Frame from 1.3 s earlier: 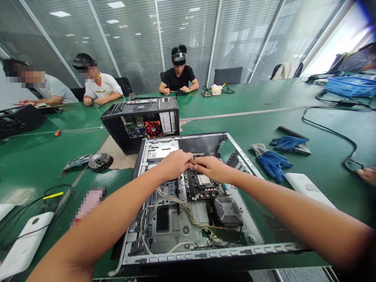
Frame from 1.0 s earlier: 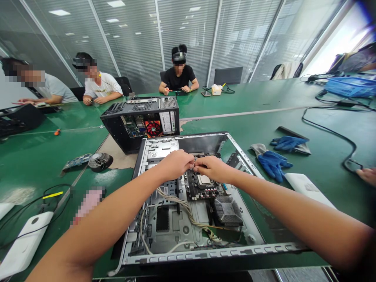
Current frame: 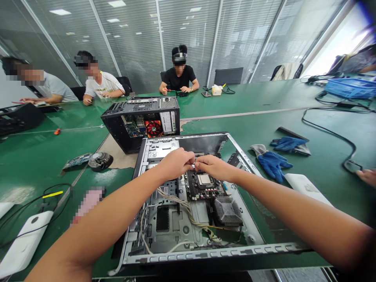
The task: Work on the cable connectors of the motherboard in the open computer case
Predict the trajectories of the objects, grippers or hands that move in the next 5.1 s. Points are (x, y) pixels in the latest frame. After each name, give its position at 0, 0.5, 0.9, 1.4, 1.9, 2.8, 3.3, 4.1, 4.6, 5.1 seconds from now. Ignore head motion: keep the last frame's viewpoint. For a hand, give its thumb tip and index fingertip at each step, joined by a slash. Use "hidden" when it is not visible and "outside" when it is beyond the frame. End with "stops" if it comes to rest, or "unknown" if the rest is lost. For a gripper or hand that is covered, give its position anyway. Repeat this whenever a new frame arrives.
small cable connector with thin wire: (194, 162) (195, 162) (195, 162) (196, 159) (195, 162) (195, 163) (196, 164) (196, 166) (197, 168) (197, 169)
left hand: (191, 166)/(191, 165) (192, 162)/(189, 164) (192, 166)/(192, 165) (192, 161)/(189, 164) (193, 162)/(190, 164) (193, 166)/(192, 167) (194, 168)/(192, 169) (194, 171)/(192, 170) (194, 172)/(193, 173) (195, 173)/(195, 175)
right hand: (196, 165)/(198, 172) (197, 167)/(198, 173) (195, 165)/(198, 171) (196, 163)/(199, 169) (197, 165)/(199, 170) (196, 165)/(199, 170) (197, 168)/(200, 171) (196, 170)/(199, 172) (198, 174)/(200, 174) (199, 177)/(201, 176)

